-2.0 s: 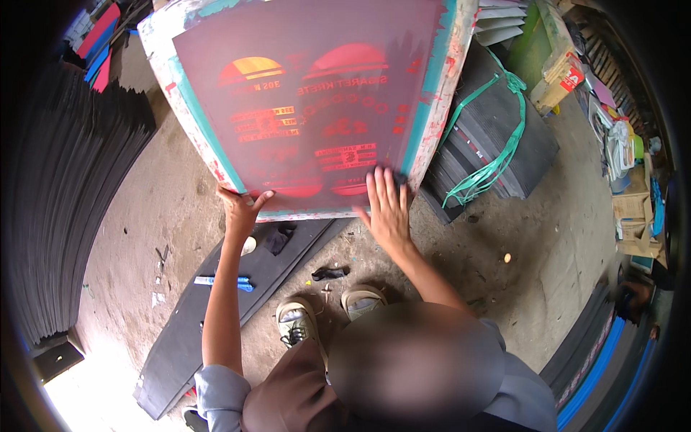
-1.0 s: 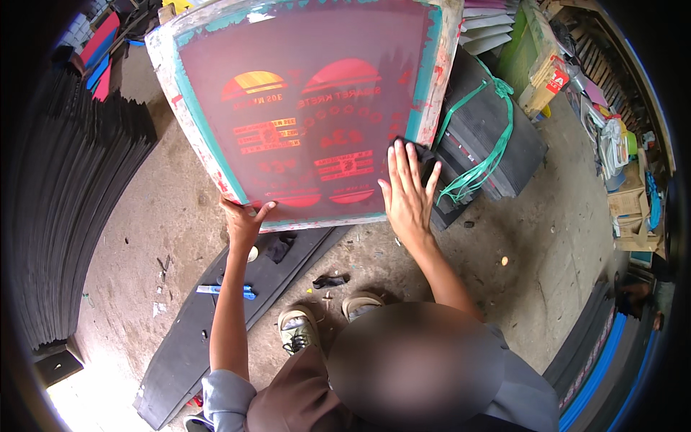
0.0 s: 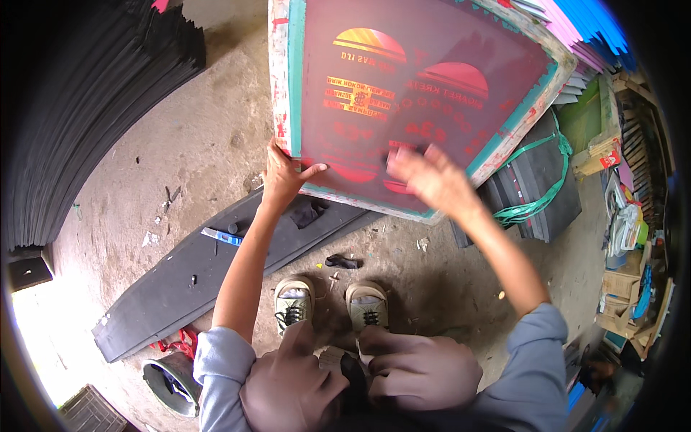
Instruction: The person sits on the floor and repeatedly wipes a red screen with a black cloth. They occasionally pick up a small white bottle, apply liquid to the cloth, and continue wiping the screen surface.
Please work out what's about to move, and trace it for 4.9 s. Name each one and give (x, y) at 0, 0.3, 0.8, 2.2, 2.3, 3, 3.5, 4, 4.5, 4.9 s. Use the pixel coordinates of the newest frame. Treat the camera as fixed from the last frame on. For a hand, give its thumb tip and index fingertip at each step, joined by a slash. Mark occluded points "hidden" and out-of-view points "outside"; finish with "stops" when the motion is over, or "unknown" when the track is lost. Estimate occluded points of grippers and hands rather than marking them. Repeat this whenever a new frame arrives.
small black wiping cloth: (408, 161) (419, 129) (404, 182) (401, 184) (429, 193) (400, 113) (425, 118) (402, 181) (287, 181) (318, 200)
left hand: (325, 169)/(277, 137) (328, 168)/(279, 135) (328, 168)/(280, 135) (330, 170)/(279, 135) (330, 170)/(279, 135) (328, 170)/(277, 135) (324, 171)/(275, 139) (317, 166)/(269, 126) (206, 217)/(192, 193) (255, 221)/(247, 206)
right hand: (415, 174)/(394, 157) (404, 161)/(394, 132) (382, 211)/(388, 179) (405, 206)/(382, 189) (428, 214)/(408, 196) (395, 149)/(372, 124) (416, 148)/(401, 121) (410, 201)/(390, 184) (298, 175)/(271, 154) (315, 215)/(305, 200)

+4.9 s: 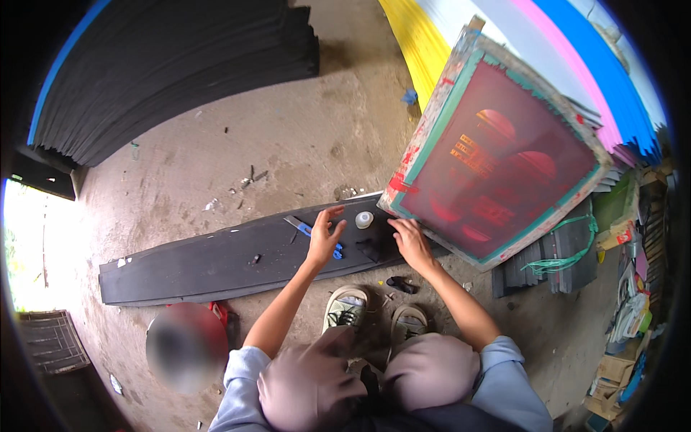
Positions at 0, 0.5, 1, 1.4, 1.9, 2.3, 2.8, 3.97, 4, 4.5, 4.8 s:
small black wiping cloth: (402, 224) (426, 231) (575, 133) (479, 194) (463, 237) hidden hidden hidden hidden hidden hidden
left hand: (345, 223)/(341, 208) (345, 216)/(341, 204) (422, 167)/(392, 144) (407, 167)/(390, 151) (410, 167)/(389, 152) (409, 167)/(388, 150) (418, 174)/(388, 148) (413, 180)/(385, 150) stops
right hand: (394, 236)/(391, 220) (420, 234)/(427, 223) (579, 140)/(582, 132) (471, 220)/(472, 191) (466, 243)/(458, 226) (460, 219)/(473, 193) (485, 210)/(508, 190) (496, 229)/(524, 218) (481, 249)/(505, 236) (475, 191)/(493, 162) (482, 209)/(477, 183)

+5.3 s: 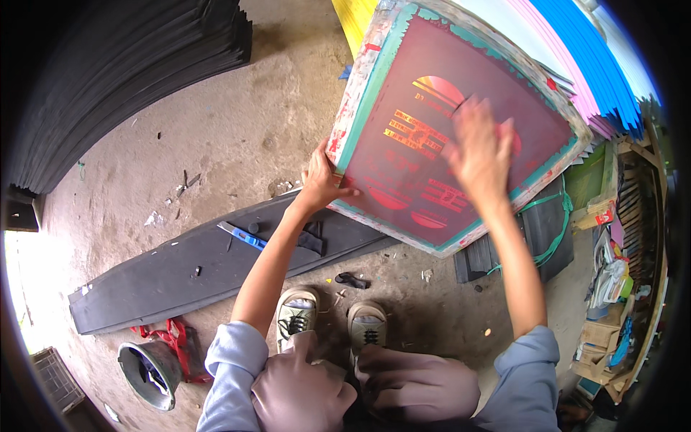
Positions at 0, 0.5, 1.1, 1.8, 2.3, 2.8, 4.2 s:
small black wiping cloth: (471, 111) hidden hidden hidden (467, 166) (449, 206) hidden
left hand: (362, 187)/(328, 140) (322, 181)/(318, 167) (367, 97)/(353, 83) (348, 156)/(322, 115) (336, 195)/(310, 156) (347, 205)/(318, 158) (345, 211)/(322, 164)
right hand: (446, 149)/(455, 111) (402, 167)/(392, 134) (415, 70)/(416, 24) (507, 142)/(543, 124) (442, 189)/(454, 159) (434, 227)/(441, 203) (382, 207)/(373, 178)

